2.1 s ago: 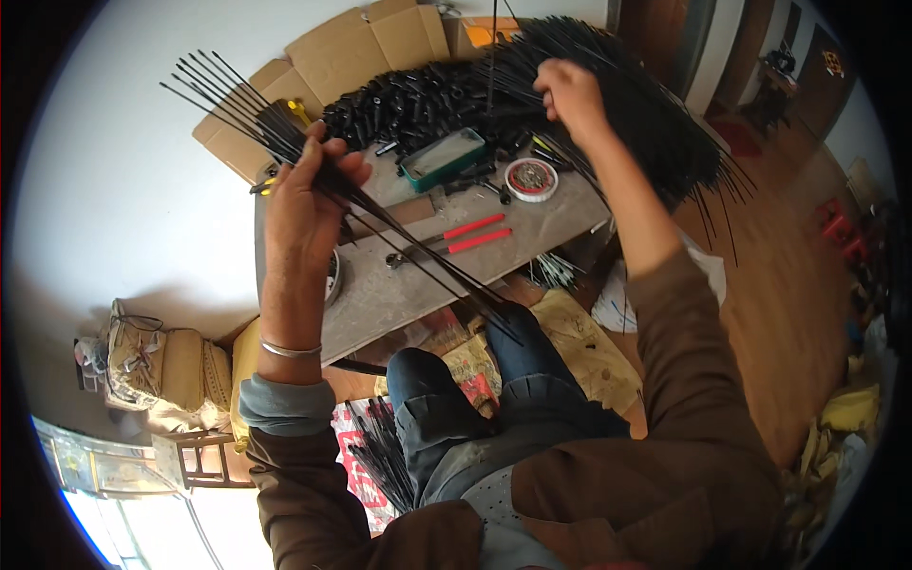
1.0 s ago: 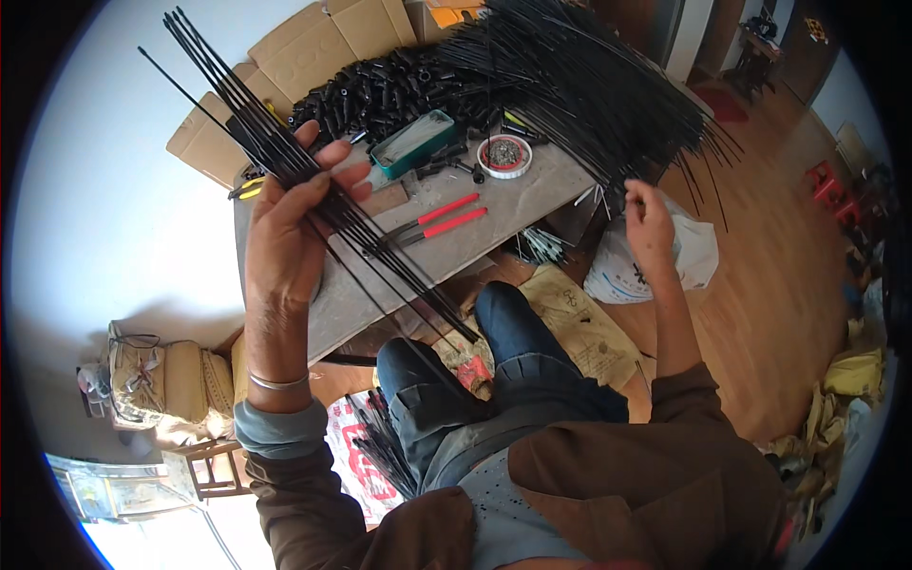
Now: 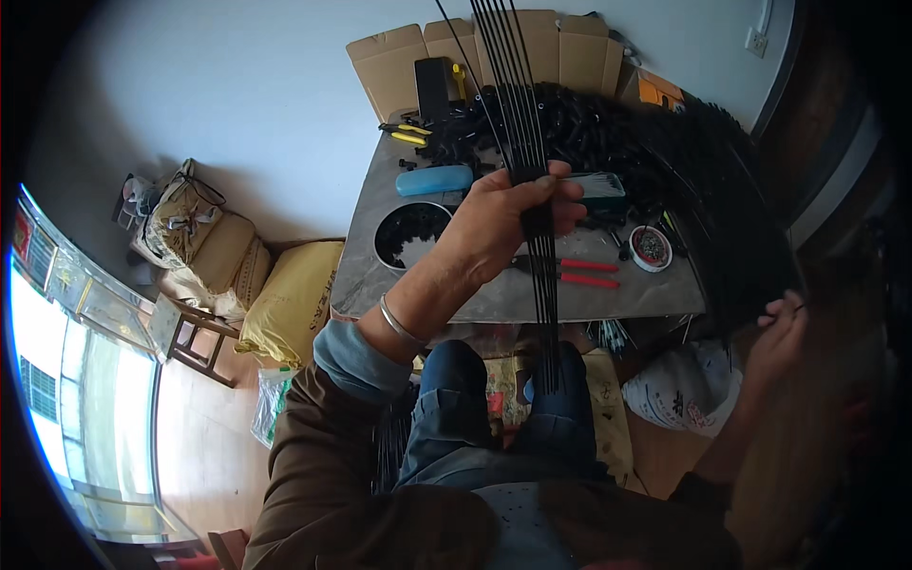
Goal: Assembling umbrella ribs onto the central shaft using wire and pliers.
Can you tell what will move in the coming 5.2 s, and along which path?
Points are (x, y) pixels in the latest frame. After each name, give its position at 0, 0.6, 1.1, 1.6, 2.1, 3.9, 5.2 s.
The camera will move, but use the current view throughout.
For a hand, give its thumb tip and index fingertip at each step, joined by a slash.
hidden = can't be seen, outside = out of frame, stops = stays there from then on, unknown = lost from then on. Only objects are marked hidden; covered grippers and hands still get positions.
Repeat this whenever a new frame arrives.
bundle of black umbrella ribs: (533, 199) (511, 193) (451, 209) (501, 244) (515, 300) (516, 264) hidden
single black umbrella rib: (777, 311) (710, 93) hidden hidden hidden hidden hidden
red-handled pliers: (564, 271) (564, 271) (564, 271) (610, 270) stops
thin silver wire: hidden hidden hidden hidden hidden (592, 185) (542, 211)
left hand: (546, 180)/(562, 171) (520, 176)/(532, 149) (450, 173)/(477, 152) (508, 245)/(536, 233) (526, 320)/(537, 316) (539, 236)/(551, 227) unknown
right hand: (788, 308)/(784, 291) (695, 97)/(697, 78) (552, 280)/(549, 255) (495, 252)/(479, 213) (551, 208)/(520, 166) (595, 182)/(597, 181) (569, 226)/(555, 208)

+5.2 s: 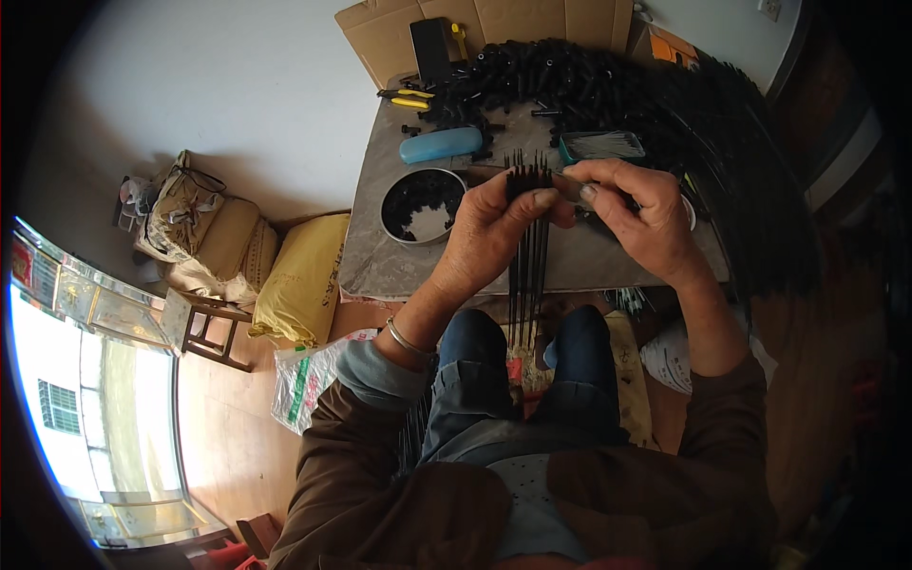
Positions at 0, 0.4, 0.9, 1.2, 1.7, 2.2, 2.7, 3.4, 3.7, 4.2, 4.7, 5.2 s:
thin silver wire: (559, 174) (543, 173) (515, 168) (512, 168) (512, 170) (513, 168) (517, 171) hidden hidden hidden hidden hidden
right hand: (589, 190)/(573, 170) (587, 185)/(590, 177) (599, 134)/(601, 133) (589, 147)/(591, 144) (584, 190)/(578, 178) (589, 186)/(581, 178) (582, 189)/(578, 178) (570, 200)/(576, 184) (561, 207)/(568, 195) (563, 209)/(574, 195) (545, 216)/(566, 202) (518, 224)/(521, 175)

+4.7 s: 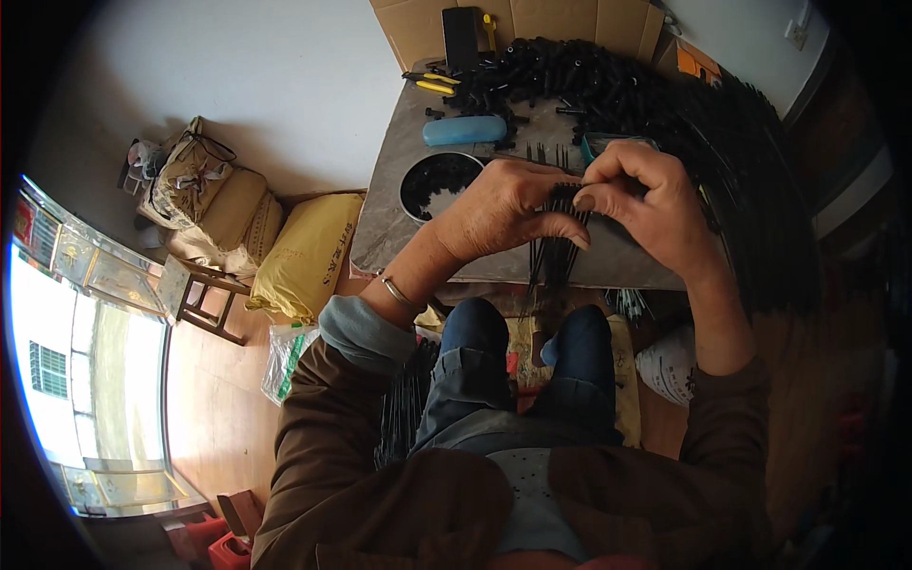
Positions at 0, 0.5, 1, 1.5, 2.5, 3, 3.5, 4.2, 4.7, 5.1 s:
bundle of black umbrella ribs: (557, 232) (558, 227) (550, 245) (558, 256) (550, 281) hidden hidden (549, 279) stops
thin silver wire: hidden hidden hidden (570, 117) (675, 202) hidden hidden (659, 179) stops
thin silver wire: hidden hidden hidden hidden (571, 163) (600, 166) (599, 163) (580, 158) stops
left hand: (585, 245)/(580, 200) (584, 241)/(572, 209) (561, 290)/(570, 226) (567, 291)/(559, 214) (547, 308)/(550, 230) unknown
right hand: (576, 205)/(597, 194) (550, 211)/(560, 162) (566, 147)/(556, 129) (627, 146)/(630, 144) (561, 160)/(557, 154) (571, 160)/(566, 156) (564, 155)/(562, 150) (558, 157)/(556, 152) (561, 154)/(555, 149) (561, 149)/(556, 146)

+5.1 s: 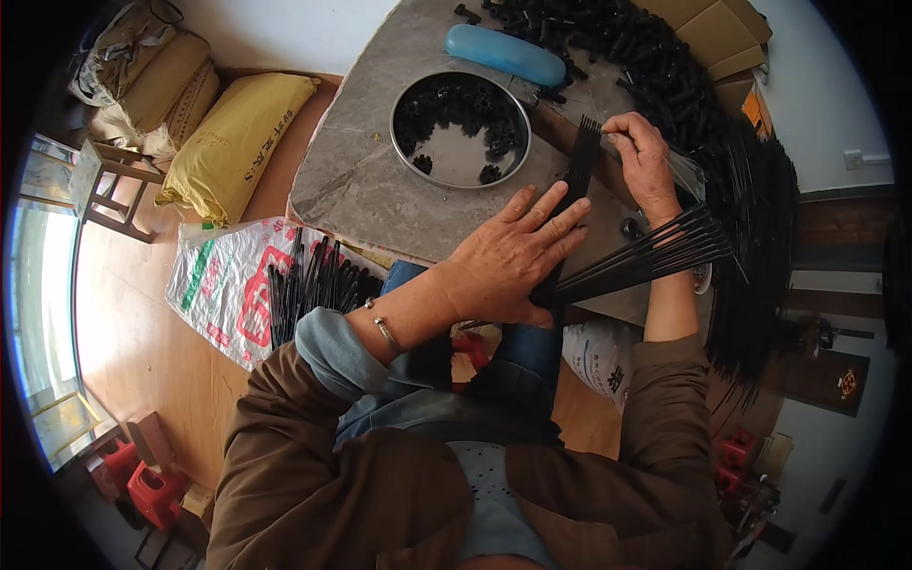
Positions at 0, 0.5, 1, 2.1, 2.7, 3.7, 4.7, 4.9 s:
thin silver wire: (728, 247) (734, 251) (731, 226) hidden hidden hidden (720, 296) (719, 295)
thin silver wire: (634, 150) (630, 144) hidden (628, 137) (626, 139) (617, 134) (657, 202) (655, 205)
left hand: (544, 318)/(585, 231) (546, 319)/(586, 229) (548, 317)/(585, 228) (551, 314)/(585, 228) (552, 313)/(587, 225) (551, 310)/(584, 226) (540, 334)/(579, 254) (538, 335)/(578, 254)
right hand: (617, 134)/(614, 128) (614, 131)/(611, 125) (612, 127)/(609, 123) (609, 121)/(609, 121) (608, 121)/(608, 120) (601, 117)/(602, 118) (625, 150)/(620, 144) (624, 149)/(615, 144)

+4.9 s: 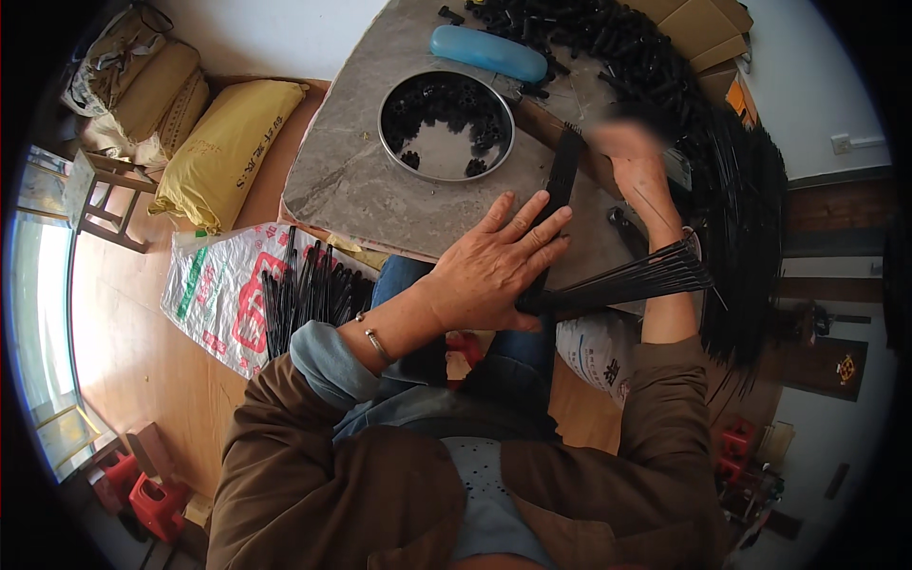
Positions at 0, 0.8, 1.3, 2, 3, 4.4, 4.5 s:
bundle of black umbrella ribs: (546, 296) (547, 297) (547, 298) hidden (549, 294) (414, 427) (418, 430)
thin silver wire: (708, 278) (711, 272) (713, 269) hidden (706, 256) hidden hidden
thin silver wire: (641, 194) (636, 174) (633, 172) (618, 157) (614, 154) hidden hidden
right hand: (608, 141)/(599, 136) (610, 139)/(602, 133) (611, 141)/(603, 136) (599, 134)/(593, 125) (608, 136)/(602, 129) (497, 422)/(486, 399) (491, 443)/(476, 416)

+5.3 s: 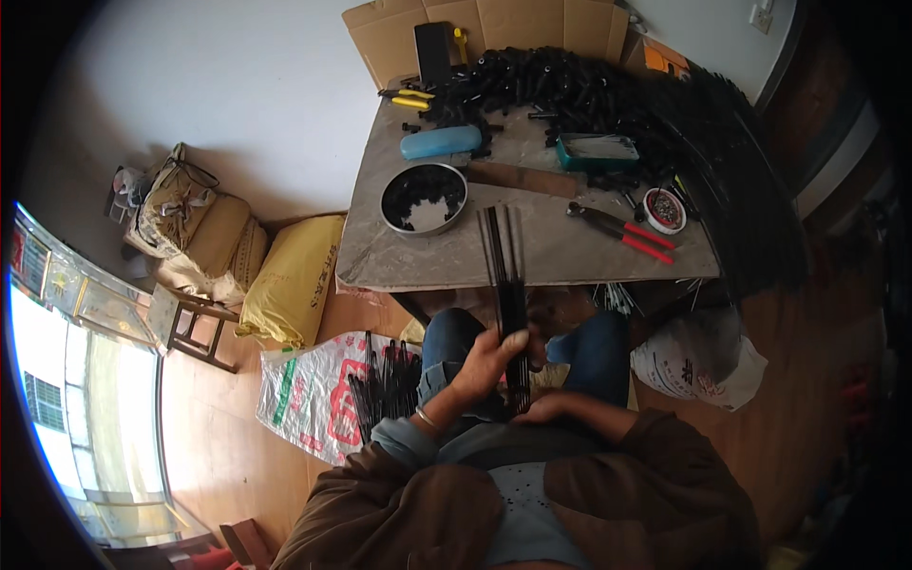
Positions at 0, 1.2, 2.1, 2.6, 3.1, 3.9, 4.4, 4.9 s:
bundle of black umbrella ribs: (513, 325) (549, 387) (550, 364) (561, 331) (555, 334) (542, 385) (537, 427) (545, 431)
thin silver wire: hidden (559, 303) hidden hidden hidden hidden (556, 326) (564, 325)
thin silver wire: hidden (575, 297) hidden hidden hidden hidden (548, 315) (553, 313)
black plastic umbrella runner: hidden hidden hidden hidden (533, 123) (506, 296) (496, 310) (503, 293)
left hand: (527, 330)/(536, 332) (565, 318)/(570, 304) (550, 283)/(555, 262) (565, 102)/(543, 114) (542, 135)/(541, 122) (516, 315)/(523, 308) (513, 319)/(520, 314) (519, 298)/(528, 298)
right hand: (510, 425)/(502, 413) (587, 297)/(591, 307) (542, 335)/(523, 326) (551, 313)/(536, 308) (545, 315)/(531, 312) (546, 327)/(532, 325) (541, 341)/(519, 339) (546, 340)/(526, 344)

